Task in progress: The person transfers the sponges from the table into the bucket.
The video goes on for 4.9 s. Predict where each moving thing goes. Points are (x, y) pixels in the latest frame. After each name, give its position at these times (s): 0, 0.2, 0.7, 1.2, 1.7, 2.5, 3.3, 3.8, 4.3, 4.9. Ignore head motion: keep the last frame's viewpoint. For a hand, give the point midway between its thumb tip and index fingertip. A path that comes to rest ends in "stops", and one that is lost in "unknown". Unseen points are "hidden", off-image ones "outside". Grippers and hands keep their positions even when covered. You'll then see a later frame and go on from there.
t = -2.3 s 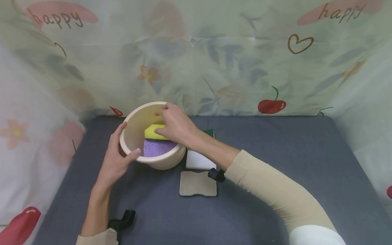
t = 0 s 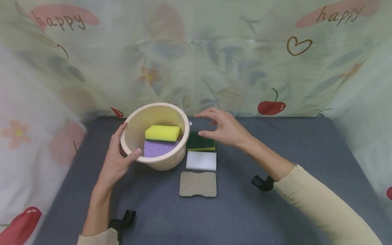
green-topped yellow scouring sponge: (201, 142) (201, 142) (201, 142) (201, 142) (201, 142) (202, 140) (206, 134) (208, 128) (212, 120) (209, 116)
right hand: (197, 126) (201, 127) (207, 129) (206, 135) (205, 138) (205, 139) (210, 133) (213, 127) (217, 119) (214, 114)

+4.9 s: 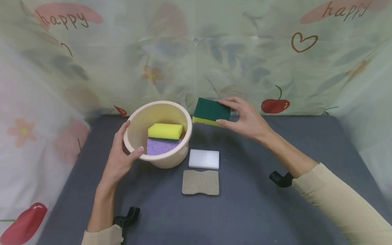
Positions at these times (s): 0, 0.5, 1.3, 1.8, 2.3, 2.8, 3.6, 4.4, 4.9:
green-topped yellow scouring sponge: (211, 112) (203, 111) (181, 114) (165, 119) (159, 126) (158, 129) (164, 140) stops
right hand: (217, 113) (209, 112) (187, 115) (173, 120) (166, 126) (164, 130) (165, 131) (187, 128) (196, 129)

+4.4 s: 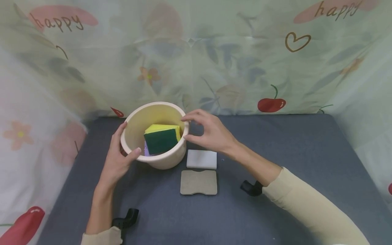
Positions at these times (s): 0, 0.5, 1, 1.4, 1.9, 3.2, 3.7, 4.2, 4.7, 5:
right hand: (184, 129) (193, 130) (200, 137) (204, 144) (207, 150) (202, 156) (205, 153) (205, 157) (204, 160) (201, 158)

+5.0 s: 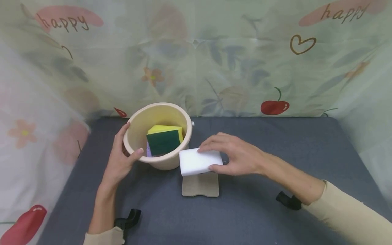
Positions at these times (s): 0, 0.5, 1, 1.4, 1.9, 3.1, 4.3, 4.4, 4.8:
white rectangular sponge: (201, 161) (195, 154) (188, 141) (178, 131) (171, 122) (157, 118) (162, 127) stops
right hand: (204, 160) (199, 152) (193, 140) (185, 132) (177, 123) (164, 118) (175, 125) (178, 126) (186, 134)

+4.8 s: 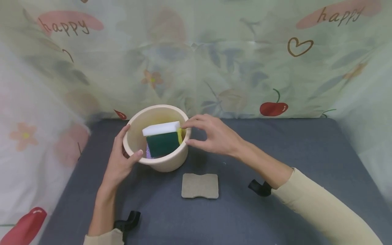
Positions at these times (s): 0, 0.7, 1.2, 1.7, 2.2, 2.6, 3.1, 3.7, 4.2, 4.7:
gray contoured sponge: (200, 186) (200, 186) (200, 186) (200, 186) (200, 186) (200, 186) (201, 188) (200, 185) (198, 177) (192, 172)
right hand: (185, 135) (197, 152) (202, 165) (206, 175) (206, 180) (205, 182) (206, 184) (205, 181) (203, 174) (199, 169)

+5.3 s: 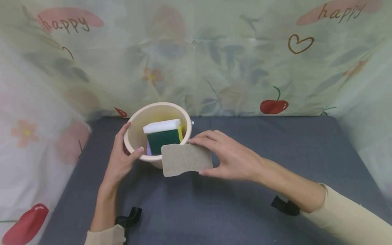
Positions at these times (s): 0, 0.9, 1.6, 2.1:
gray contoured sponge: (187, 159) (176, 134) (164, 131) (155, 130)
right hand: (195, 157) (185, 135) (171, 131) (164, 131)

